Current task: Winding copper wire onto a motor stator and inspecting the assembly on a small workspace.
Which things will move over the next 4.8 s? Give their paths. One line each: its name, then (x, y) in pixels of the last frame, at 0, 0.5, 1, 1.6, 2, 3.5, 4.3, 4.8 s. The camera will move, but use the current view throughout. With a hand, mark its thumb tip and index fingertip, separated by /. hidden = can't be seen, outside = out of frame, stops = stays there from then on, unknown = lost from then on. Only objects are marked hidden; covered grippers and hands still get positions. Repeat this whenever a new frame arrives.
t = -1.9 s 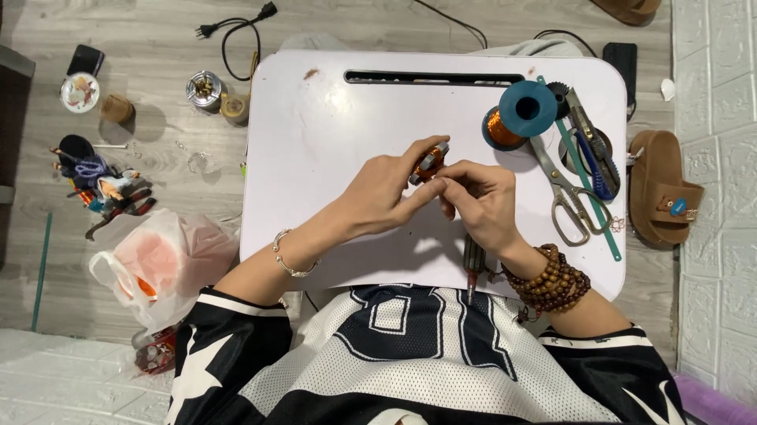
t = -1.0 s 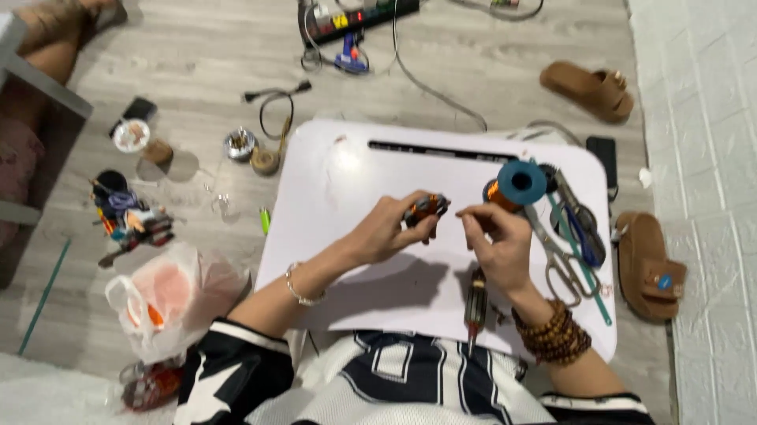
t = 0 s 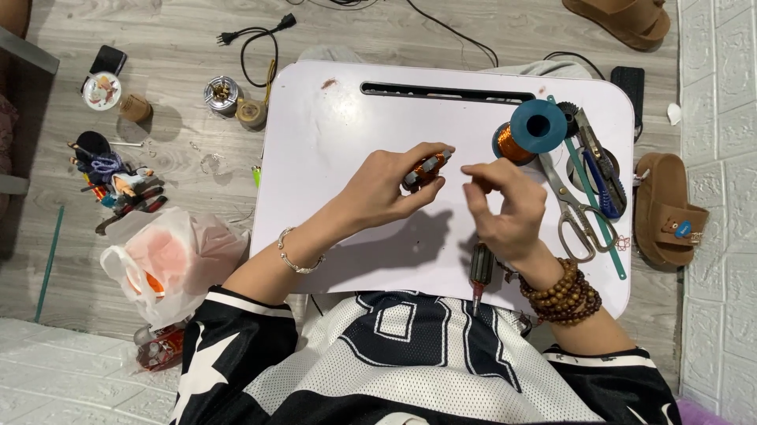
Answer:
small motor stator with copper windings: (427, 170) (439, 176) (441, 173) (438, 174) (434, 172) (437, 176) (436, 181) (435, 184)
left hand: (441, 180)/(450, 152) (440, 194)/(458, 141) (450, 188)/(453, 157) (448, 185)/(446, 169) (448, 179)/(440, 184) (447, 186)/(453, 163) (446, 193)/(456, 176) (448, 194)/(452, 180)
right hand: (465, 178)/(460, 166) (444, 184)/(444, 181) (459, 178)/(454, 182) (459, 182)/(456, 183) (462, 179)/(459, 180) (465, 183)/(464, 173) (467, 183)/(464, 184) (460, 188)/(457, 188)

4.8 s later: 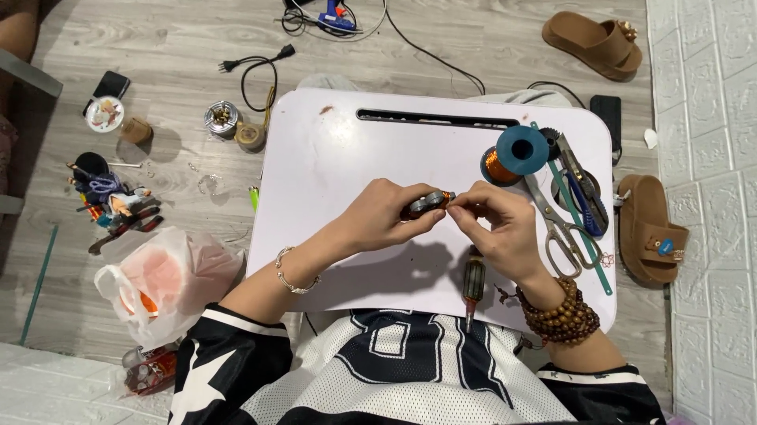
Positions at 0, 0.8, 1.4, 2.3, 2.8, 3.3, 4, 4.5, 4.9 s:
left hand: (440, 212)/(443, 199) (441, 218)/(447, 208) (440, 202)/(446, 179) (432, 198)/(448, 170) (435, 201)/(455, 177) (436, 199)/(449, 173) (441, 218)/(457, 201) (442, 214)/(454, 198) (441, 213)/(453, 189)
right hand: (450, 206)/(448, 206) (467, 197)/(463, 188) (456, 197)/(450, 192) (449, 195)/(451, 193) (451, 200)/(450, 204) (466, 206)/(471, 209) (452, 208)/(442, 213) stops

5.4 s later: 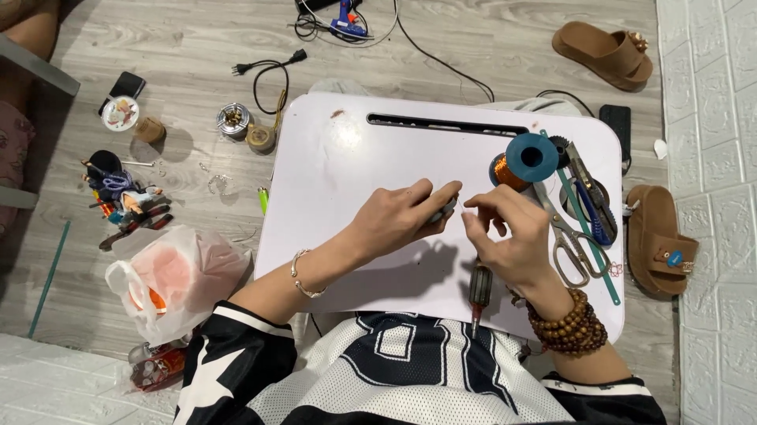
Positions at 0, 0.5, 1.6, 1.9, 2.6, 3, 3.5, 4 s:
small motor stator with copper windings: (441, 209) (446, 213) (438, 194) (439, 204) (445, 211) (444, 208) (442, 208) (435, 200)
left hand: (444, 206)/(459, 184) (446, 210)/(463, 187) (448, 201)/(452, 179) (455, 213)/(465, 195) (455, 224)/(466, 201) (452, 213)/(462, 197) (449, 215)/(462, 199) (440, 206)/(455, 193)

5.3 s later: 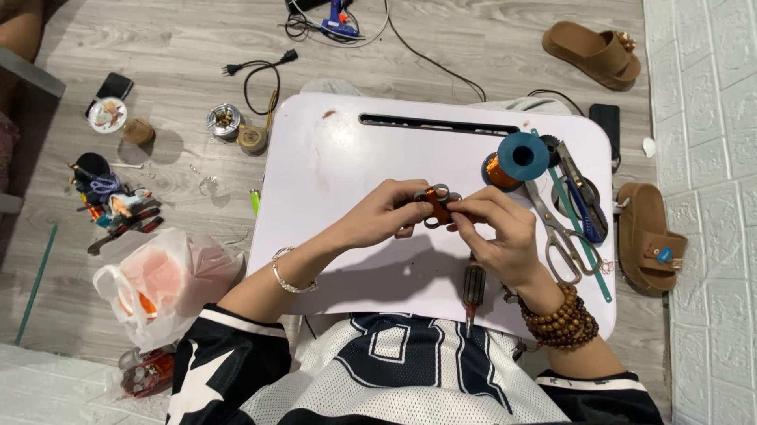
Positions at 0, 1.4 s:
small motor stator with copper windings: (436, 205) (396, 185)
left hand: (434, 205)/(434, 220) (397, 182)/(389, 185)
right hand: (456, 210)/(450, 204) (552, 237)/(542, 219)

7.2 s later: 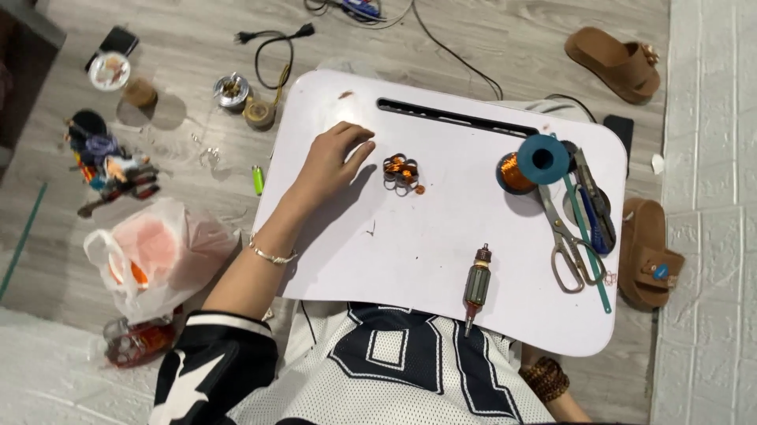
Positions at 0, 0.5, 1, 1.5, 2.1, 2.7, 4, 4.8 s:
tiny coil of copper wire: (420, 189) (420, 189) (420, 189) hidden hidden (429, 207) stops
left hand: (373, 144)/(373, 137) (377, 141)/(376, 135) (405, 188)/(413, 163) (418, 204)/(419, 190) (414, 201)/(420, 191) (424, 208)/(428, 203) (428, 212)/(432, 206) (425, 208)/(424, 204)

